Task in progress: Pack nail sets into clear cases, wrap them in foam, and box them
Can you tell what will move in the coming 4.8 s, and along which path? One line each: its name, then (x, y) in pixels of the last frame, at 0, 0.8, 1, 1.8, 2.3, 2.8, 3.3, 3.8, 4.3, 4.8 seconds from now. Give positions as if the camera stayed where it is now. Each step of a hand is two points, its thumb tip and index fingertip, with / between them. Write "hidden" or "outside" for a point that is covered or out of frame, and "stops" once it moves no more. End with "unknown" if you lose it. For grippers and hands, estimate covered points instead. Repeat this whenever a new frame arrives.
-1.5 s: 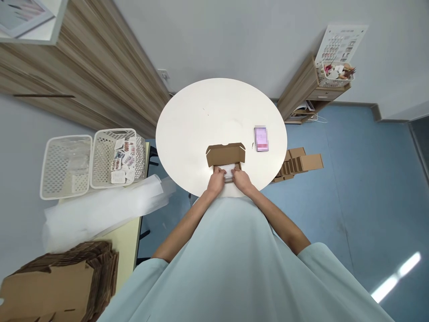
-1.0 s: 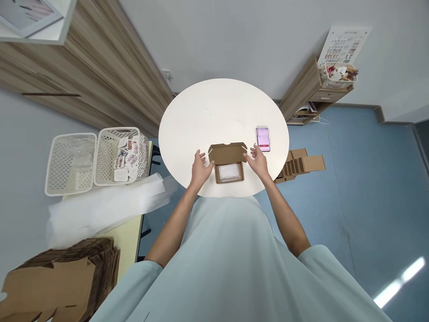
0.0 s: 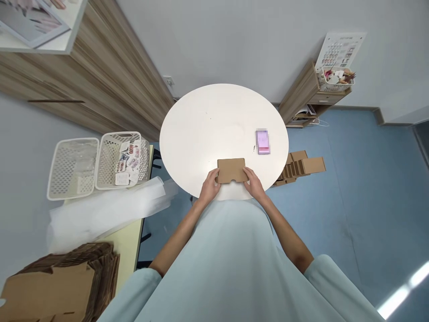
left hand: (220, 182)/(220, 168) (220, 187)/(224, 179) (220, 186)/(221, 179) (218, 181)/(220, 175) (218, 179)/(220, 173) (219, 177)/(217, 172) (219, 177)/(218, 174) (220, 179)/(218, 174) (220, 178)/(217, 176) (221, 185)/(220, 182)
right hand: (246, 180)/(242, 167) (245, 187)/(241, 181) (246, 185)/(242, 181) (245, 179)/(243, 175) (245, 178)/(243, 175) (244, 175)/(242, 172) (247, 174)/(246, 172) (246, 176)/(244, 170) (245, 176)/(244, 172) (246, 182)/(246, 180)

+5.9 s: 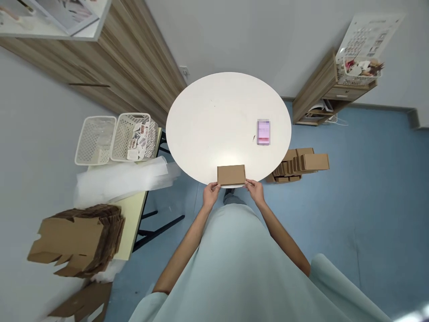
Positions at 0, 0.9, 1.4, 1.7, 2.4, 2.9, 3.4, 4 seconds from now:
small brown cardboard box: (231, 174) (306, 175) (323, 157) (316, 156) (321, 159) stops
left hand: (222, 183)/(220, 184) (294, 181)/(292, 176) (313, 163)/(310, 159) unknown
right hand: (245, 180)/(244, 181) (322, 186)/(316, 185) (337, 163)/(332, 163) (332, 160)/(326, 163) (329, 159)/(323, 159) (255, 177)/(254, 173) (185, 189)/(189, 186) (148, 172)/(154, 171)

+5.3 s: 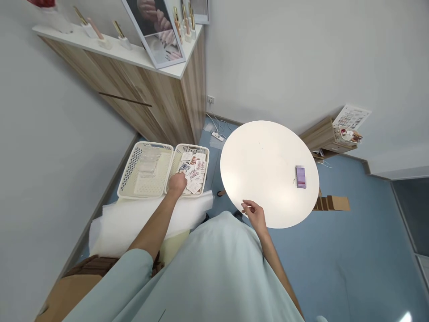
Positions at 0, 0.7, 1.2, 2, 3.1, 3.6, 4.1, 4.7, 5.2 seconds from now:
white card of press-on nails: hidden (241, 187) (253, 193) (247, 197) (248, 195) (247, 196) (250, 192) (256, 200) (251, 199)
left hand: (183, 179)/(183, 178) (249, 183)/(243, 184) (265, 189)/(258, 190) (262, 194)/(253, 187) (260, 194)/(258, 189) (260, 194)/(250, 186) (259, 194)/(250, 189) (265, 200)/(260, 193) (264, 200)/(255, 195)
right hand: (243, 204)/(242, 202) (261, 195)/(257, 195) (272, 196)/(268, 200) (259, 206)/(257, 208) (264, 202)/(261, 206) (260, 202)/(257, 206) (268, 199)/(266, 202) (268, 212)/(264, 190) (256, 206)/(256, 191)

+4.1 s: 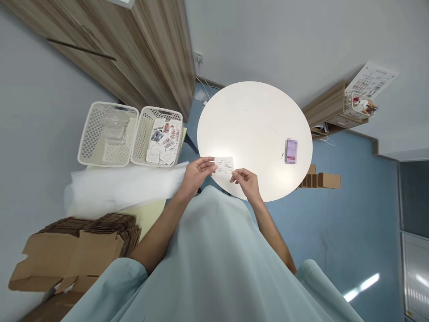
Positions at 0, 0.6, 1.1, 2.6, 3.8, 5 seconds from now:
white card of press-on nails: (224, 165) (227, 173) (224, 173) (212, 165) (220, 169) (220, 169)
clear plastic case: hidden hidden hidden hidden (111, 146) (220, 160)
left hand: (219, 166)/(215, 160) (227, 172)/(228, 165) (227, 172)/(221, 167) unknown
right hand: (233, 171)/(232, 176) (225, 185)/(227, 161) (222, 180)/(224, 163) (189, 167)/(192, 153) (195, 175)/(200, 162) (228, 170)/(232, 152)

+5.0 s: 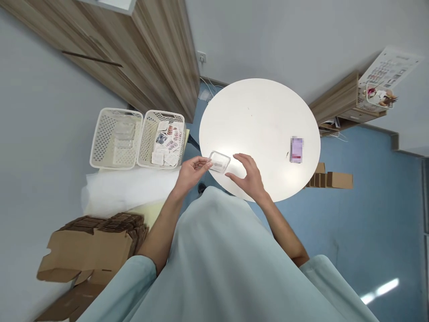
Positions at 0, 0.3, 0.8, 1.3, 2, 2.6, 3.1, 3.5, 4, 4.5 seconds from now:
clear plastic case: (219, 162) (231, 165) (231, 180) (226, 178) (226, 177) (224, 180) (200, 180) (186, 188) (192, 185) (212, 176)
left hand: (216, 163)/(212, 162) (234, 169)/(227, 168) (231, 174)/(233, 166) (229, 183)/(225, 163) (223, 178)/(223, 164) (221, 180)/(215, 160) (195, 182)/(194, 173) (180, 190)/(178, 182) (187, 188)/(188, 178) (206, 176)/(209, 167)
right hand: (227, 172)/(231, 154) (227, 177)/(231, 155) (226, 193)/(230, 161) (225, 190)/(226, 167) (230, 182)/(226, 171) (234, 167)/(233, 171) (218, 161)/(220, 161) (217, 170)/(220, 162) (223, 166)/(225, 164) (220, 171)/(226, 168)

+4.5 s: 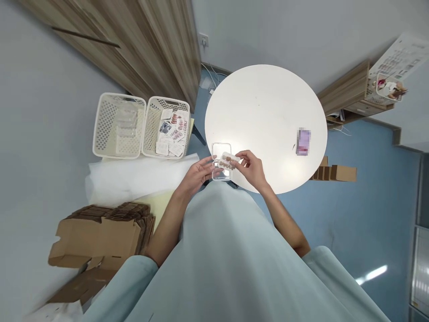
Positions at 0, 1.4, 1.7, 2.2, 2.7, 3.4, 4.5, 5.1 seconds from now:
white card of press-on nails: (229, 161) (234, 177) (233, 172) (235, 169) (235, 168) (223, 160) (222, 155) (216, 157)
clear plastic case: (222, 165) (235, 170) (234, 171) (236, 169) (236, 169) (223, 160) (221, 155) (216, 157)
left hand: (217, 166)/(217, 157) (227, 170)/(228, 161) (222, 165)/(226, 160) (227, 168)/(228, 157) (227, 170)/(224, 160) (219, 165)/(215, 159) (214, 158)/(213, 159) (154, 174)/(154, 166)
right hand: (231, 161)/(236, 158) (242, 144)/(239, 149) (241, 161)/(238, 159) (239, 179)/(245, 175) (239, 175)/(242, 180) (227, 167)/(230, 172) (227, 162)/(229, 169) (202, 166)/(206, 170)

